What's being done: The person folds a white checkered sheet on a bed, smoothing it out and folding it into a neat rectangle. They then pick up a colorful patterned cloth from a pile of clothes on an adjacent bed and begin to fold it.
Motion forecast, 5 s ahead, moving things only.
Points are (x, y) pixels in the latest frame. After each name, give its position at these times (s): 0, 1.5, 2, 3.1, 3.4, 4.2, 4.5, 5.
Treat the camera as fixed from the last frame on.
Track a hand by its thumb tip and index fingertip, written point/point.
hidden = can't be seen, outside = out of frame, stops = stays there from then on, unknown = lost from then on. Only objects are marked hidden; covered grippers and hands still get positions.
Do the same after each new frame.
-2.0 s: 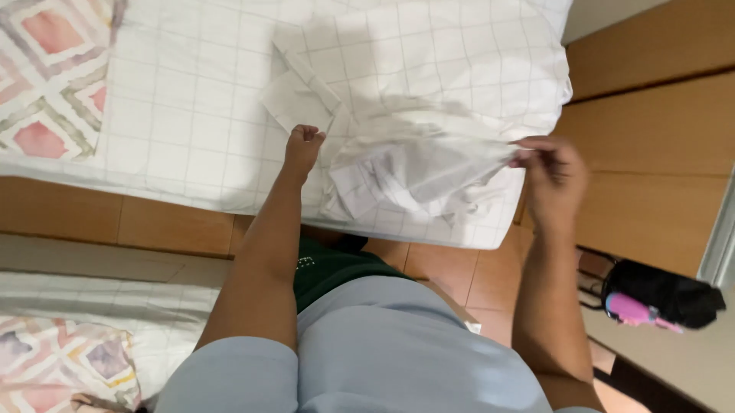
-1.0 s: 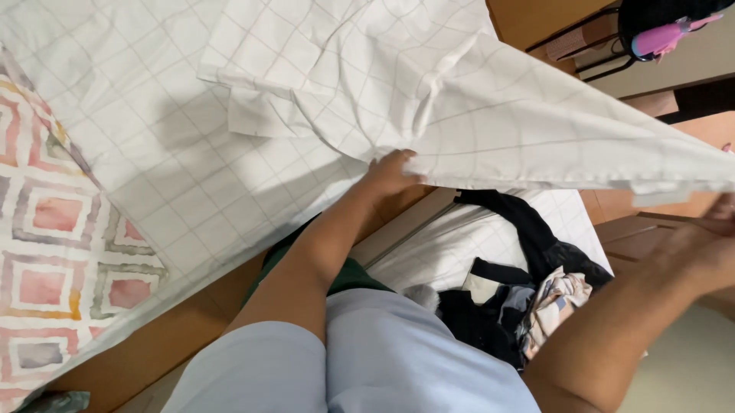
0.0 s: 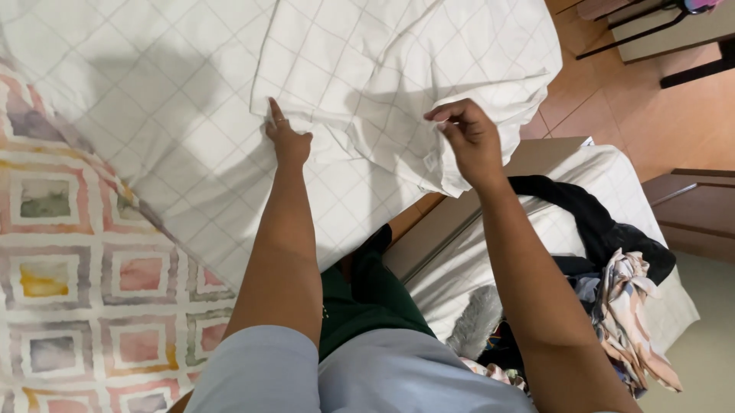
white checkered sheet: (408, 86) (488, 84) (489, 85) (500, 90) (508, 81) (492, 79) (487, 73) (479, 71)
left hand: (311, 136)/(268, 101) (447, 99)/(452, 93) (445, 110)/(439, 111) (419, 102)/(433, 92) (443, 103)/(454, 97) (424, 83)/(426, 101) (409, 61)/(402, 60) (391, 40)/(392, 45)
right hand: (442, 125)/(440, 119) (488, 117)/(497, 101) (479, 128)/(485, 105) (503, 132)/(508, 122) (448, 134)/(452, 127) (451, 136)/(450, 131) (450, 131)/(449, 128) (451, 122)/(452, 117)

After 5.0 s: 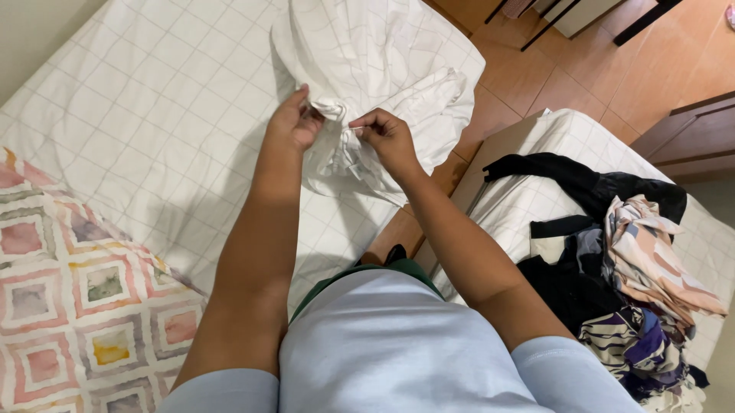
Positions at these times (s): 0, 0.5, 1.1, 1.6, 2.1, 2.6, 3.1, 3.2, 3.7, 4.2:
white checkered sheet: (373, 80) (370, 81) (370, 84) (390, 76) (395, 83) (393, 86) (390, 86) (388, 86) (378, 89) (369, 88)
left hand: (299, 85)/(305, 88) (314, 97)/(316, 98) (290, 70)/(278, 80) (360, 136)/(356, 131) (358, 160)/(360, 148) (347, 118)/(363, 128) (329, 91)/(334, 78) (331, 96)/(332, 83) (308, 44)/(290, 15) (303, 126)/(312, 122)
right hand: (357, 131)/(355, 127) (363, 138)/(359, 133) (362, 148)/(360, 143) (373, 144)/(372, 140) (368, 157)/(364, 153) (367, 158)/(364, 156) (366, 174)/(362, 172) (363, 173)/(360, 170) (359, 129)/(359, 123) (361, 139)/(360, 132)

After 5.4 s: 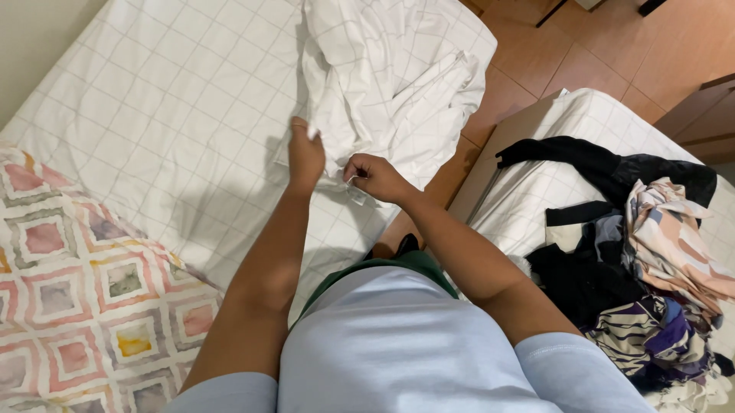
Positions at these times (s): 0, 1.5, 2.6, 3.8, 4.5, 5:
white checkered sheet: (379, 92) (391, 93) (335, 86) (374, 103) (350, 107) (365, 103)
left hand: (315, 134)/(308, 122) (313, 113)/(328, 131) unknown
right hand: (352, 183)/(348, 179) (335, 168)/(331, 164) (375, 134)/(368, 131) (332, 201)/(327, 198) (347, 200)/(340, 200) (346, 163)/(340, 162)

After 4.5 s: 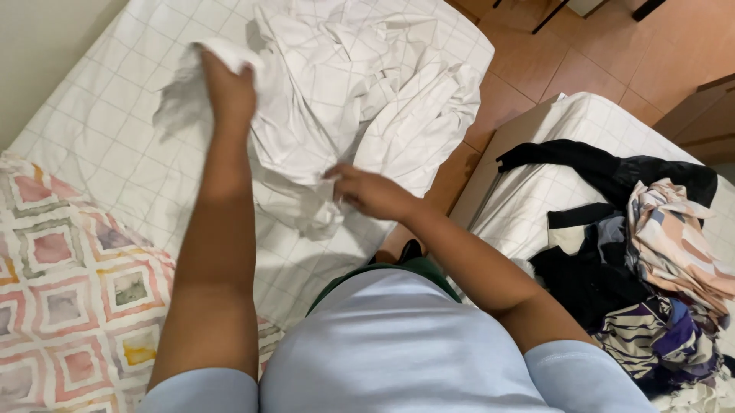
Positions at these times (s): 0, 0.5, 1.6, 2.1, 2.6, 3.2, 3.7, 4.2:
white checkered sheet: (345, 109) (359, 105) (351, 101) (358, 106) (370, 108) (369, 99) (368, 97) (368, 107)
left hand: (248, 67)/(206, 44) (324, 168)/(329, 154) (311, 103)/(300, 90) (311, 113)/(299, 104) (303, 119)/(300, 124) (278, 122)/(282, 120) (240, 130)/(247, 117) (314, 144)/(325, 142)
right hand: (345, 200)/(338, 201) (342, 164)/(337, 163) (356, 122)/(356, 116) (329, 149)/(329, 143) (321, 148)/(317, 141) (334, 127)/(335, 123) (343, 130)/(346, 127) (338, 155)/(340, 151)

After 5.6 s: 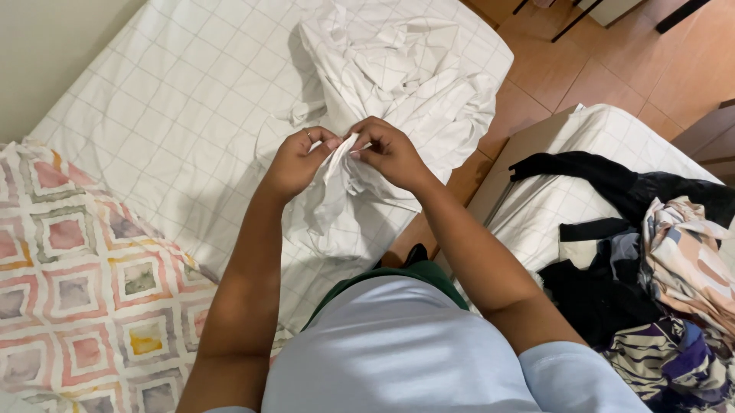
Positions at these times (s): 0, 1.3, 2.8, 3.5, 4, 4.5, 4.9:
left hand: (335, 144)/(337, 148) (349, 154)/(351, 149) (347, 146)/(341, 135) (345, 139)/(340, 115) (345, 128)/(336, 114) stops
right hand: (354, 159)/(357, 155) (369, 186)/(372, 181) (384, 175)/(388, 170) (364, 142)/(367, 136) (359, 139)/(359, 133) (358, 133)/(359, 127) (356, 123)/(356, 117)

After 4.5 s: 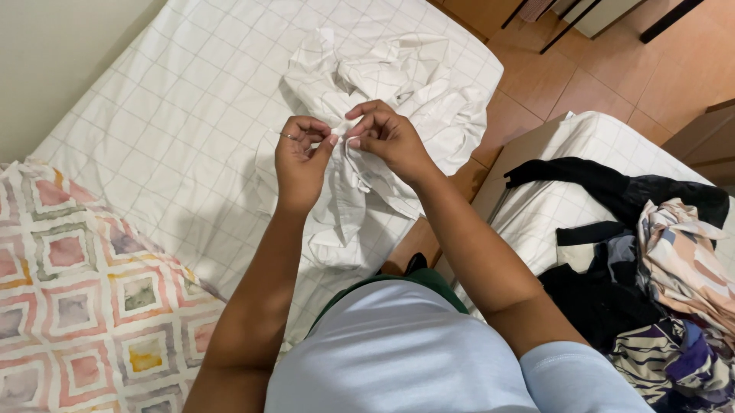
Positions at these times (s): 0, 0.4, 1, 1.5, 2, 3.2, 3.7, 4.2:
white checkered sheet: (370, 115) (372, 117) (372, 129) (377, 121) (378, 128) (362, 151) (321, 156) (288, 158)
left hand: (338, 139)/(323, 128) (341, 139)/(327, 129) (339, 137)/(329, 124) (329, 125)/(322, 117) (327, 107)/(318, 104) (262, 66)/(242, 56) unknown
right hand: (353, 143)/(354, 137) (350, 132)/(350, 127) (343, 136)/(342, 126) (330, 143)/(340, 128) (349, 182)/(366, 154) (407, 227)/(415, 202) (438, 146)/(472, 129) (438, 198)/(437, 181)

